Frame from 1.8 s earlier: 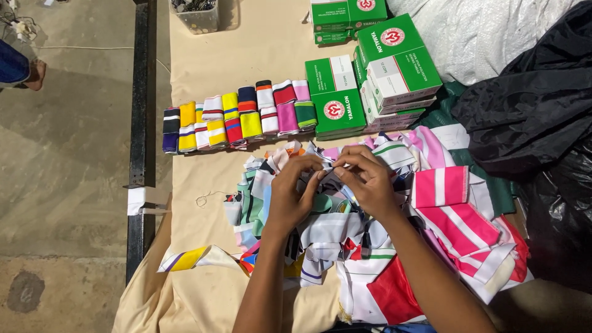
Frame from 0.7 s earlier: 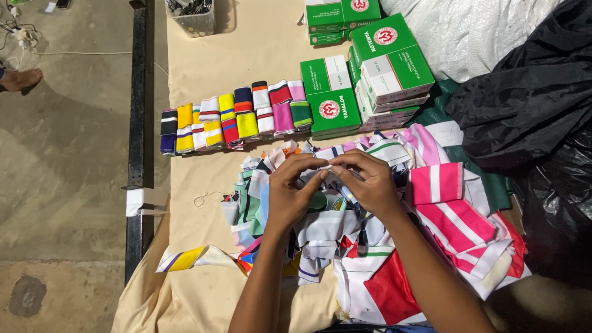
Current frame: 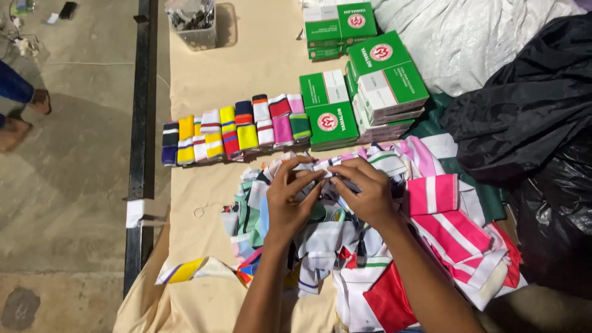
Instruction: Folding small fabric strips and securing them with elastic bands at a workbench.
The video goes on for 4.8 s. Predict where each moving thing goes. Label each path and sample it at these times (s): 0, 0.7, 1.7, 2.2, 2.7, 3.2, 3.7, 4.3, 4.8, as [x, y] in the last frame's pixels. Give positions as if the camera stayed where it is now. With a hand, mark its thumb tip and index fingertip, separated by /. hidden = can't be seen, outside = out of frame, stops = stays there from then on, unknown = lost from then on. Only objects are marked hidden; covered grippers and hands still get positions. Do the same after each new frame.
left hand: [322, 180]/[321, 170] [331, 185]/[325, 169] [311, 176]/[311, 165] [311, 176]/[305, 168] [317, 178]/[318, 172] [325, 186]/[320, 173] [324, 182]/[323, 176] [319, 181]/[320, 176] [316, 182]/[308, 162]

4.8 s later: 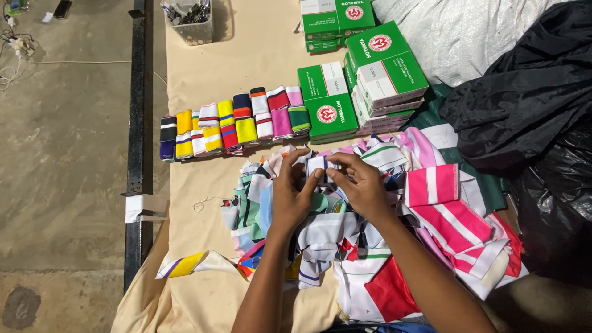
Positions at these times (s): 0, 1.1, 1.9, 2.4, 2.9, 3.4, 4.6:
left hand: [316, 174]/[307, 154] [316, 171]/[316, 167] [320, 171]/[320, 162] [323, 174]/[323, 166] [323, 173]/[321, 165] [319, 171]/[316, 166] [326, 178]/[330, 168]
right hand: [330, 170]/[327, 157] [329, 171]/[320, 156] [330, 169]/[328, 159] [333, 169]/[330, 161] [333, 165]/[330, 160] [331, 172]/[329, 164] [338, 162]/[335, 161]

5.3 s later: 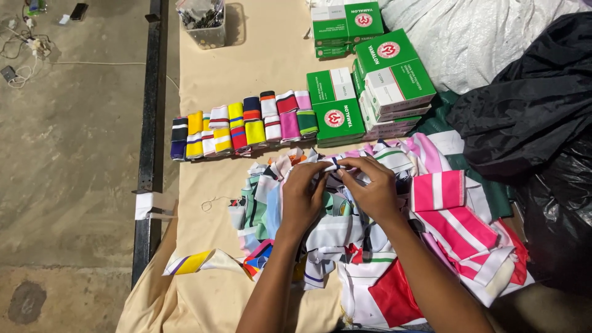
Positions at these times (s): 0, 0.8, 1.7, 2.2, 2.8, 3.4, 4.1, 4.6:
left hand: [326, 174]/[331, 162] [326, 175]/[323, 149] [335, 176]/[336, 168] [324, 172]/[327, 164] [335, 176]/[338, 169] [332, 173]/[332, 162] stops
right hand: [339, 170]/[337, 162] [348, 165]/[346, 160] [344, 171]/[339, 165] [341, 174]/[344, 156] [348, 166]/[356, 159] [343, 171]/[340, 164] stops

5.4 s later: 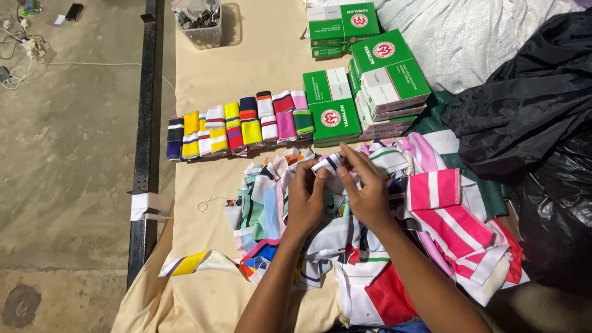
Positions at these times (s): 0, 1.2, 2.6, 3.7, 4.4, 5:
right hand: [342, 167]/[340, 144] [340, 171]/[339, 162] [341, 172]/[339, 166] [338, 171]/[337, 148] [337, 171]/[335, 155] [341, 175]/[338, 166]

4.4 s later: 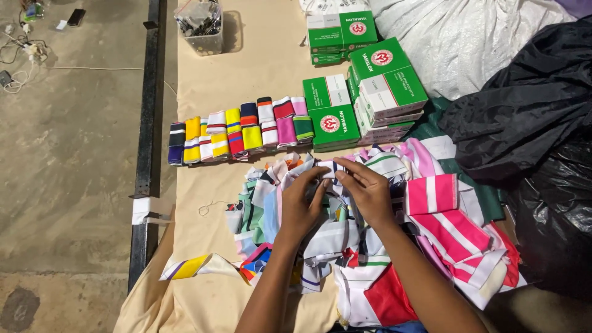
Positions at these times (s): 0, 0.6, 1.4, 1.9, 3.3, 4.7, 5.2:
white fabric strip with navy stripe: [329, 170] [330, 174] [326, 179] [328, 177] [328, 177] [334, 176] [325, 181]
left hand: [328, 181]/[328, 167] [327, 180]/[325, 175] [324, 178]/[326, 185] [322, 179]/[325, 183] [326, 175]/[324, 172] stops
right hand: [337, 175]/[335, 159] [341, 178]/[338, 169] [335, 179]/[332, 171] [336, 179]/[331, 173] [333, 180]/[331, 175] [339, 183]/[333, 169] [332, 186]/[331, 176]

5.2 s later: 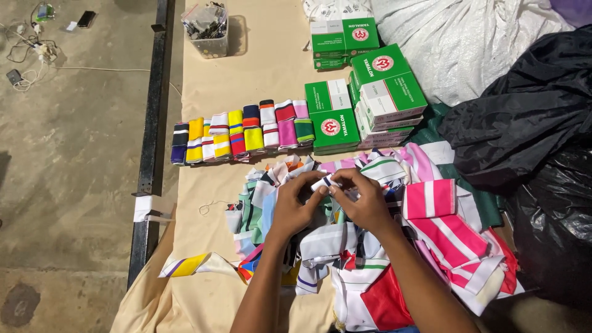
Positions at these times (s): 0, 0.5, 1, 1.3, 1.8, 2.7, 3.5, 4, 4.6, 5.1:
white fabric strip with navy stripe: [325, 183] [328, 183] [199, 146] [201, 145] [205, 145] stops
mint green and white fabric strip: hidden hidden [318, 201] [318, 201] [318, 201] [334, 187] [364, 184] [331, 169] [317, 183] [323, 183]
left hand: [325, 187]/[324, 174] [325, 190]/[321, 184] [199, 151]/[194, 150] [206, 141]/[201, 140] [203, 144]/[190, 140] [319, 201]/[318, 188] [317, 194]/[317, 199] [296, 178]/[289, 179] [313, 195]/[315, 155] [305, 178]/[297, 157]
right hand: [332, 188]/[331, 179] [330, 186]/[329, 168] [332, 185]/[329, 165] [332, 185]/[328, 166] [331, 185]/[328, 167] [351, 173]/[344, 176] [412, 179]/[406, 176] [368, 162]/[367, 161] [324, 207]/[319, 194] [339, 189]/[334, 170]

